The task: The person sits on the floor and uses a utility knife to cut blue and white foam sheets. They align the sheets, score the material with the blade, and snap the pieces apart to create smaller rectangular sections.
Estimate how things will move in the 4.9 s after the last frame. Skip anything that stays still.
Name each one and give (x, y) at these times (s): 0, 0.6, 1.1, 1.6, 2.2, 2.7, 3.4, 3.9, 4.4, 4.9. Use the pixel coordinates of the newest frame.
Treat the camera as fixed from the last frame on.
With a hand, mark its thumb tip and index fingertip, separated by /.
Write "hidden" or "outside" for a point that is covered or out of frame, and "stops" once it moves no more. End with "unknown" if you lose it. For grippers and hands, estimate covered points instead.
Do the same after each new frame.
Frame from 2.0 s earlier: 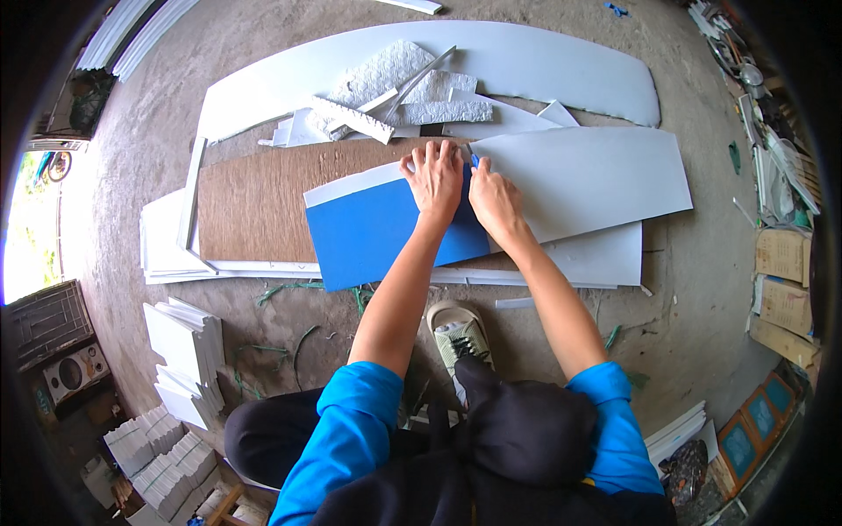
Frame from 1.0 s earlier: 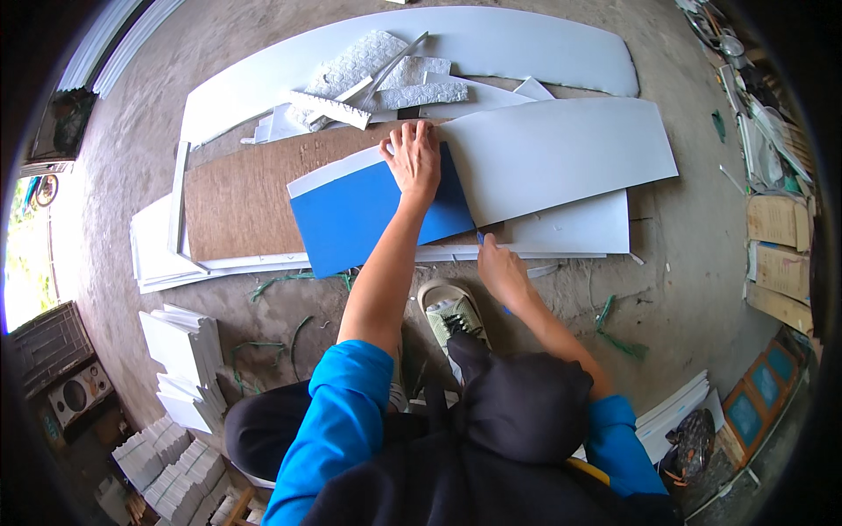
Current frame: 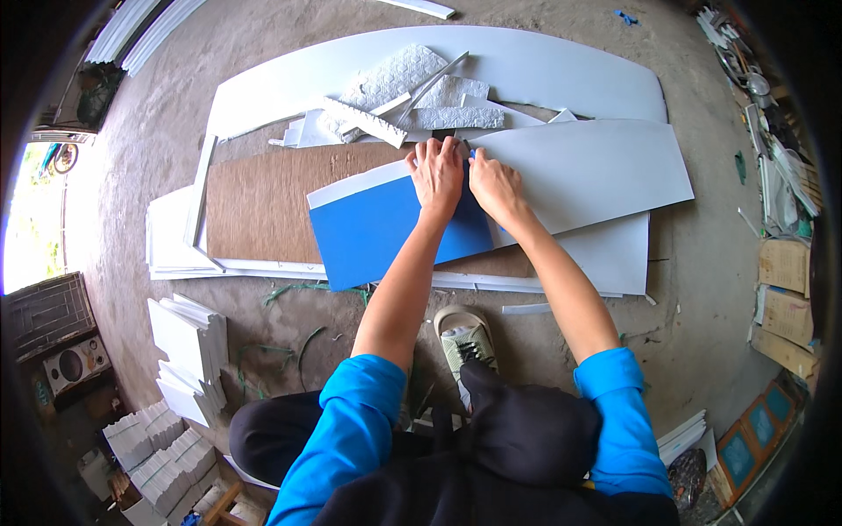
blue rectangular board: (392, 229) (392, 229) (392, 229) (392, 229) (392, 229) (392, 229) (392, 229) (374, 240) (315, 254) (315, 254)
blue utility knife: (474, 156) (472, 155) (494, 232) (500, 266) (481, 157) (472, 157) (500, 256) (502, 270) (490, 173) (481, 158)
left hand: (457, 151)/(452, 144) (457, 150)/(452, 145) (454, 152)/(452, 144) (454, 148)/(452, 143) (458, 149)/(452, 148) (458, 148)/(450, 148) (457, 147)/(451, 146) (463, 234)/(457, 184) (451, 163)/(443, 141) (464, 168)/(447, 143)
right hand: (472, 161)/(481, 159) (471, 160)/(481, 163) (491, 233)/(499, 237) (499, 273)/(507, 275) (480, 165)/(490, 166) (475, 164)/(482, 165) (500, 260)/(507, 261) (501, 272)/(509, 273) (488, 178)/(496, 180) (479, 162)/(490, 161)

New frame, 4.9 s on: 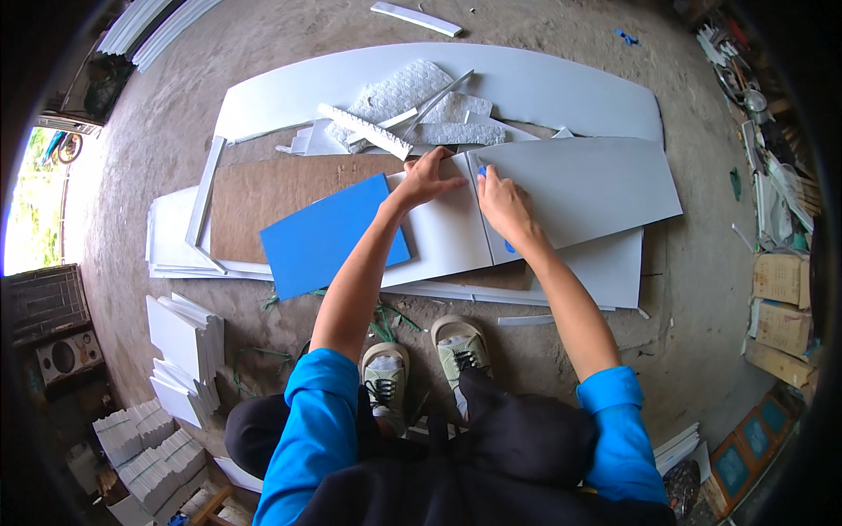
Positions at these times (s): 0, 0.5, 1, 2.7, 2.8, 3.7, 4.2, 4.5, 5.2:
blue utility knife: (483, 174) (481, 151) (503, 167) (501, 189) (498, 185) (479, 175) (477, 174) (477, 177) (474, 195)
long white foam sheet: (571, 192) (550, 108) (576, 113) (581, 130) (580, 129) (592, 131) (593, 131) (599, 137) (591, 127)
left hand: (466, 182)/(450, 158) (449, 151)/(434, 126) (458, 148)/(452, 127) (454, 155)/(449, 135) (453, 155)/(448, 135) (457, 160)/(451, 135) (457, 155)/(451, 134) (465, 157)/(460, 133) (485, 152)/(471, 138)
right hand: (480, 177)/(491, 177) (481, 159)/(491, 152) (500, 172)/(510, 166) (498, 207)/(507, 208) (495, 203)/(505, 204) (485, 192)/(488, 190) (484, 189)/(486, 188) (478, 187)/(483, 185) (475, 205)/(481, 202)

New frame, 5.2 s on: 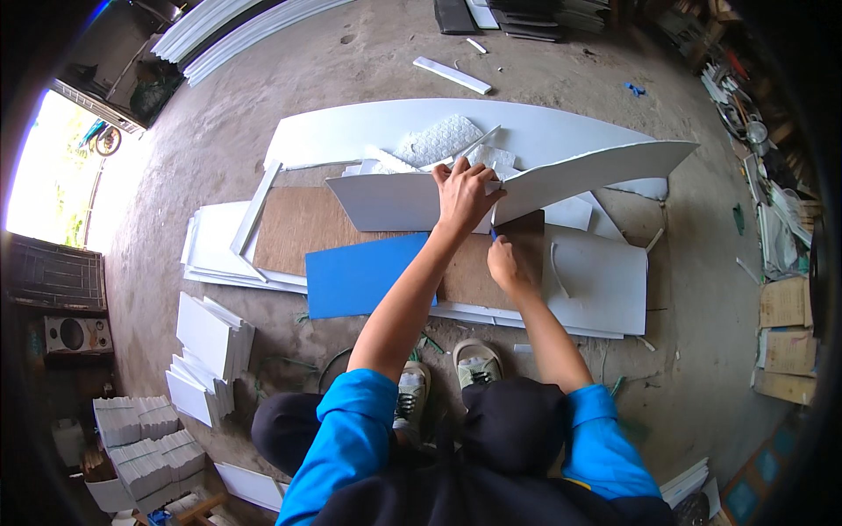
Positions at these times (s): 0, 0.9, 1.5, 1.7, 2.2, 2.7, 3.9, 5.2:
blue rectangular board: (368, 276) (368, 276) (370, 273) (377, 272) (311, 219) (415, 257) (417, 261) (427, 238)
blue utility knife: (493, 235) (495, 170) (566, 205) (570, 225) (510, 220) (548, 275) stops
long white foam sheet: (589, 172) (564, 168) stops
white rectangular foam piece: hidden (417, 227) (451, 230) (466, 236) (418, 250) (411, 213) (407, 216) (422, 215)
left hand: (503, 195)/(492, 183) (434, 161)/(417, 136) (315, 278)/(299, 280) (318, 281)/(316, 290) (254, 266)/(269, 267) (348, 266)/(345, 275) (352, 281)/(345, 269) (345, 262)/(336, 248)
right hand: (494, 245)/(499, 243) (472, 186)/(490, 168) (540, 193)/(556, 188) (550, 216)/(564, 214) (493, 230)/(502, 230) (485, 247)/(489, 229) (486, 240)/(487, 222) (499, 236)/(511, 211)

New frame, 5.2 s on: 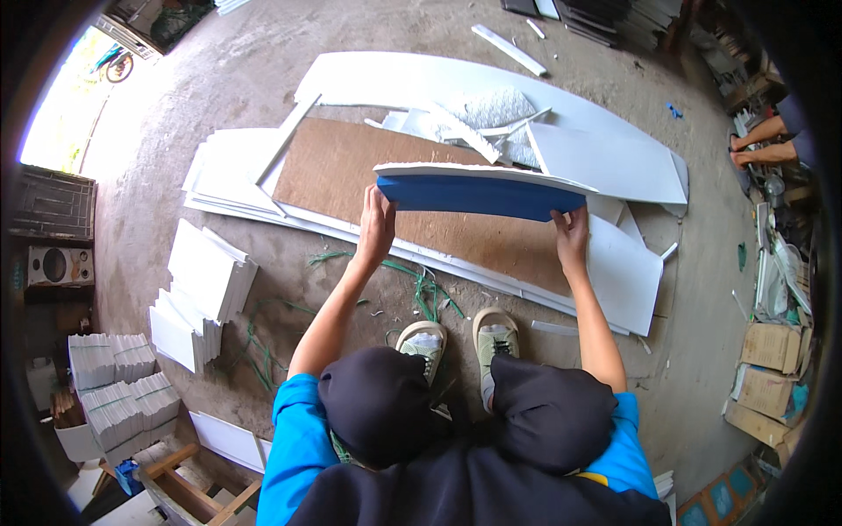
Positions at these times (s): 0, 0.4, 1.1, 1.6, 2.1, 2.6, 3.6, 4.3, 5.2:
blue rectangular board: (479, 196) (483, 192) (479, 211) (474, 187) (468, 221) (471, 217) (462, 219) (469, 219) (471, 218)
blue utility knife: (582, 260) (582, 260) (582, 260) (582, 260) (582, 260) (582, 260) (547, 226) (516, 209) (516, 210)
white rectangular foam piece: (479, 172) (542, 157) (531, 194) (538, 188) (504, 181) (508, 177) (505, 210) (505, 171) (507, 168)
left hand: (393, 201)/(388, 184) (413, 169)/(412, 124) (446, 175)/(424, 114) (431, 189)/(419, 154) (437, 209)/(419, 186) (441, 206)/(418, 179) (439, 210)/(404, 190) (452, 215)/(415, 190) (465, 294)/(441, 252)
right hand: (553, 211)/(570, 190) (570, 203)/(594, 190) (524, 190)/(539, 162) (527, 147)/(541, 118) (496, 219)/(511, 189) (498, 215)/(511, 185) (537, 230)/(540, 228) (511, 222)/(521, 211) (510, 220)/(521, 207)

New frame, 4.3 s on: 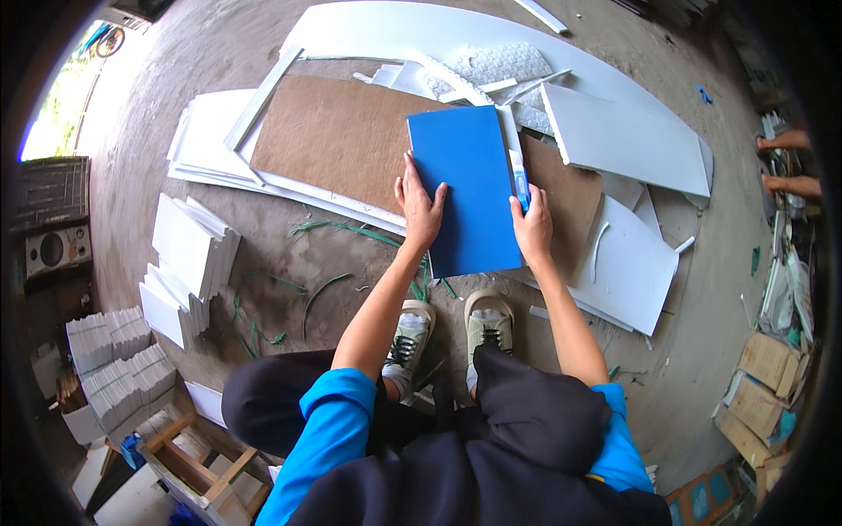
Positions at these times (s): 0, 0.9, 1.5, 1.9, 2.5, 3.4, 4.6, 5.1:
blue rectangular board: (466, 191) (467, 192) (470, 189) (465, 194) (467, 213) stops
blue utility knife: (521, 184) (522, 184) (516, 183) (512, 191) (529, 174) (491, 137) (490, 136) (507, 194)
white rectangular foam piece: (510, 138) (506, 146) (522, 152) (521, 141) (523, 188) (535, 195) stops
left hand: (446, 186)/(404, 156) (456, 276)/(431, 230) (485, 274)/(462, 221) (485, 127)/(470, 103) (479, 143)/(464, 122) stops
right hand: (514, 198)/(527, 186) (513, 195)/(527, 180) (508, 195)/(522, 178) (507, 199)/(522, 183) (528, 174)/(522, 196) (492, 145)/(501, 143) (490, 144)/(500, 139) (505, 199)/(511, 200)

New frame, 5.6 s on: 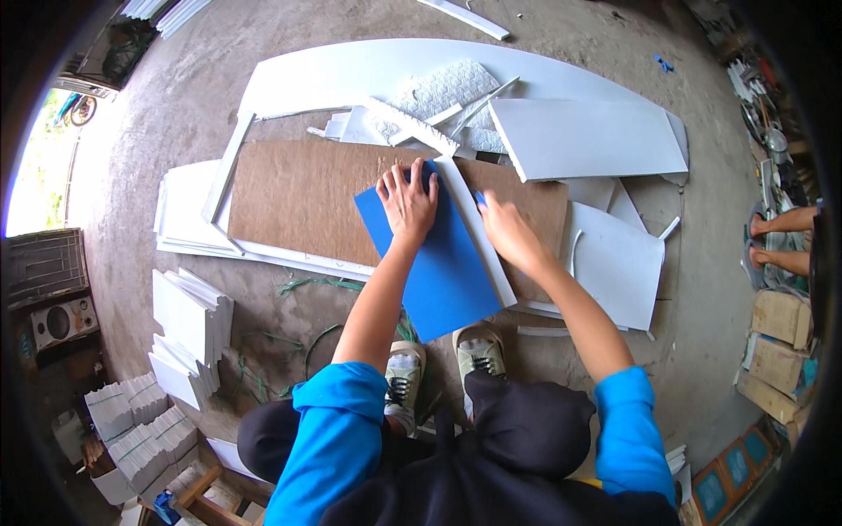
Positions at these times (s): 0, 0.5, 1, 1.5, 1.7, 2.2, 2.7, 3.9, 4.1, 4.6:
blue rectangular board: (432, 254) (432, 254) (432, 254) (432, 254) (424, 250) (409, 205) stops
blue utility knife: (482, 201) (440, 168) (490, 275) (496, 274) (488, 270) (474, 224) (492, 267) (492, 208) (449, 138) (427, 128)
white rectangular foam piece: (476, 230) (476, 230) (476, 230) (476, 230) (476, 248) (462, 184) (473, 209) stops
left hand: (434, 179)/(420, 161) (435, 178)/(420, 162) (435, 178)/(420, 161) (463, 276)/(461, 249) (477, 316)/(470, 273) (467, 275)/(457, 225) (468, 272)/(457, 225) (465, 274)/(444, 216) (467, 280)/(451, 219) unknown
right hand: (483, 209)/(493, 209) (443, 176)/(452, 174) (489, 281)/(496, 278) (494, 273)/(494, 265) (487, 270)/(488, 263) (475, 229)/(478, 224) (491, 275)/(499, 271) (492, 216)/(499, 210) (448, 142)/(458, 141) (430, 135)/(438, 133)

